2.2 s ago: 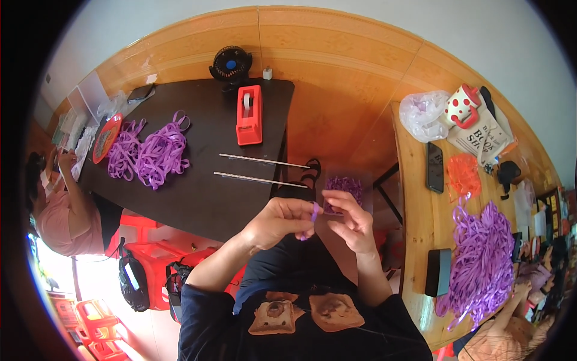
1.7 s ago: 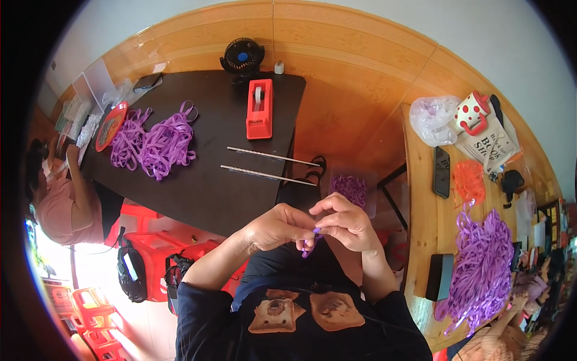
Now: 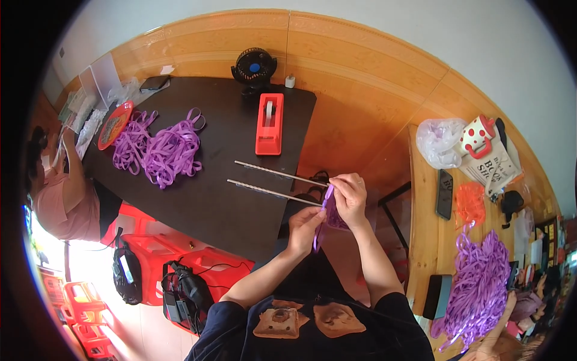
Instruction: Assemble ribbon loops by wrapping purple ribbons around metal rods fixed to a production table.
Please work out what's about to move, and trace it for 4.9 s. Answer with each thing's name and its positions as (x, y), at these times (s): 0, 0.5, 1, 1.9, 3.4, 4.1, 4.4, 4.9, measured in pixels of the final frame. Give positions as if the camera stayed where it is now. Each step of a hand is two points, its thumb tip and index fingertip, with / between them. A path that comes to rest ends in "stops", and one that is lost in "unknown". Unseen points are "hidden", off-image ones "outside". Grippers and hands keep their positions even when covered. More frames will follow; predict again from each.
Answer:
purple ribbon loop: (323, 209) (310, 190) (307, 216) (300, 235) (303, 230) (303, 227) (303, 229) (311, 196)
left hand: (323, 214)/(325, 212) (308, 201)/(310, 198) (301, 253)/(305, 252) (287, 261)/(287, 256) (299, 242)/(300, 242) (297, 248)/(301, 248) (297, 252)/(302, 251) (302, 239)/(309, 235)
right hand: (337, 186)/(334, 182) (312, 181)/(311, 176) (304, 239)/(303, 238) (285, 290)/(282, 289) (295, 282)/(302, 283) (306, 231)/(304, 225) (302, 238)/(301, 232) (323, 174)/(318, 173)

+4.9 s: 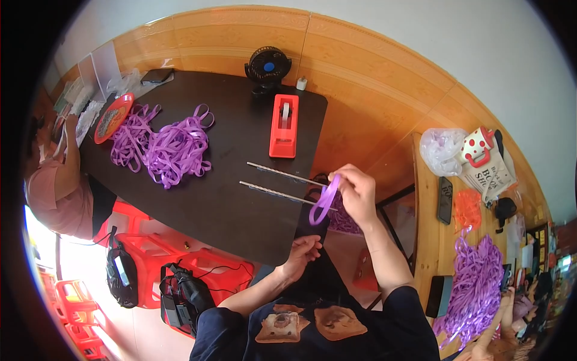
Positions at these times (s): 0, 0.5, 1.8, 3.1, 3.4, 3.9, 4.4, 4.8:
purple ribbon loop: (325, 200) (320, 183) (319, 209) (317, 216) (317, 216) (328, 191) (321, 188) (317, 200)
left hand: (310, 242)/(317, 238) (318, 211)/(320, 204) (319, 216)/(324, 214) (311, 251)/(316, 254) (309, 255)/(314, 256) (317, 239)/(320, 231) (318, 200)/(313, 187) (320, 196)/(323, 194)
right hand: (337, 179)/(333, 178) (323, 171)/(320, 173) (316, 247)/(318, 240) (319, 234)/(317, 226) (315, 236)/(315, 230) (330, 185)/(332, 186) (318, 175)/(323, 179) (320, 199)/(317, 197)

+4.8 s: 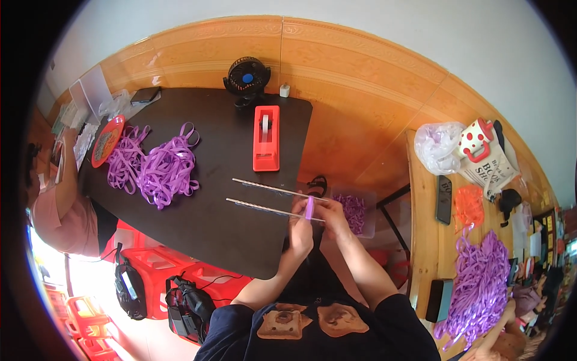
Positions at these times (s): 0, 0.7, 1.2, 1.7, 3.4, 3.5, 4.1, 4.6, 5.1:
left hand: (310, 205)/(313, 202) (311, 212)/(312, 208) (303, 216)/(312, 219) (286, 206)/(315, 216) (289, 209)/(316, 215) (289, 210)/(316, 216) stops
right hand: (313, 206)/(310, 204) (308, 223)/(303, 221) (307, 222)/(301, 226) (336, 197)/(330, 197) (315, 196)/(319, 201) (318, 206)/(324, 211) (313, 207)/(321, 210) stops

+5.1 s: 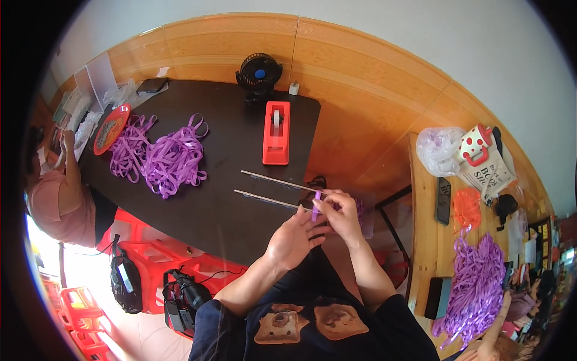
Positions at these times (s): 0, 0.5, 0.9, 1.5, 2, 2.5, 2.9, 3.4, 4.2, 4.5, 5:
left hand: (299, 207)/(323, 212) (297, 208)/(321, 213) (297, 209)/(322, 214) (297, 207)/(321, 211) (298, 207)/(321, 212) (296, 207)/(321, 212) (294, 206)/(321, 212) (295, 207)/(320, 212) (294, 208)/(320, 212) (295, 208)/(321, 213) (317, 230)/(331, 227)
right hand: (318, 202)/(323, 204) (319, 204)/(315, 207) (312, 203)/(306, 203) (323, 201)/(323, 180) (318, 202)/(320, 179) (333, 193)/(316, 177) (319, 195)/(309, 177) (327, 199)/(315, 177) (319, 202)/(310, 182) (317, 203)/(304, 187) (329, 194)/(320, 184)

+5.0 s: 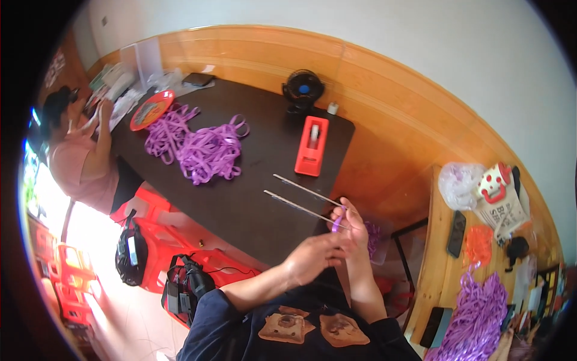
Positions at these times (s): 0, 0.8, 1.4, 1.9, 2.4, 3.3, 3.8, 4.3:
purple ribbon loop: hidden hidden (197, 49) (187, 51) (204, 72) (303, 246) (322, 227) (362, 263)
tangled bunch of purple ribbons: (212, 152) (206, 152) (214, 132) (211, 139) (201, 162) (227, 161) stops
left hand: (334, 241)/(348, 240) (238, 130)/(235, 127) outside outside (171, 19)/(189, 23) (255, 220)/(278, 223) (216, 152)/(217, 152) (225, 142)/(224, 129)
right hand: (350, 211)/(343, 200) (371, 252)/(373, 247) (362, 256)/(364, 252) (369, 254)/(369, 251) (300, 212)/(302, 191) (389, 249)/(358, 246) (433, 261)/(419, 262) (415, 261)/(385, 248)

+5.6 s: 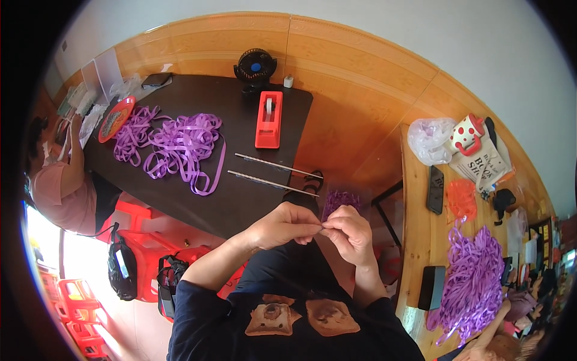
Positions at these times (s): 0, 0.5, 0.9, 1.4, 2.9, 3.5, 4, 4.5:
purple ribbon loop: (323, 227) (308, 236) (320, 231) (320, 228) (312, 203) (314, 203) (313, 202) (318, 209)
left hand: (317, 226)/(321, 232) (312, 231)/(308, 243) (309, 231)/(313, 236) (318, 234)/(330, 231) (311, 202)/(323, 144) (306, 204)/(320, 139) (312, 210)/(322, 140) (316, 192)/(327, 181)
right hand: (323, 230)/(328, 226) (317, 238)/(319, 233) (331, 226)/(329, 218) (328, 220)/(325, 211) (305, 260)/(302, 253) (307, 262)/(303, 254) (308, 260)/(305, 252) (321, 243)/(319, 237)

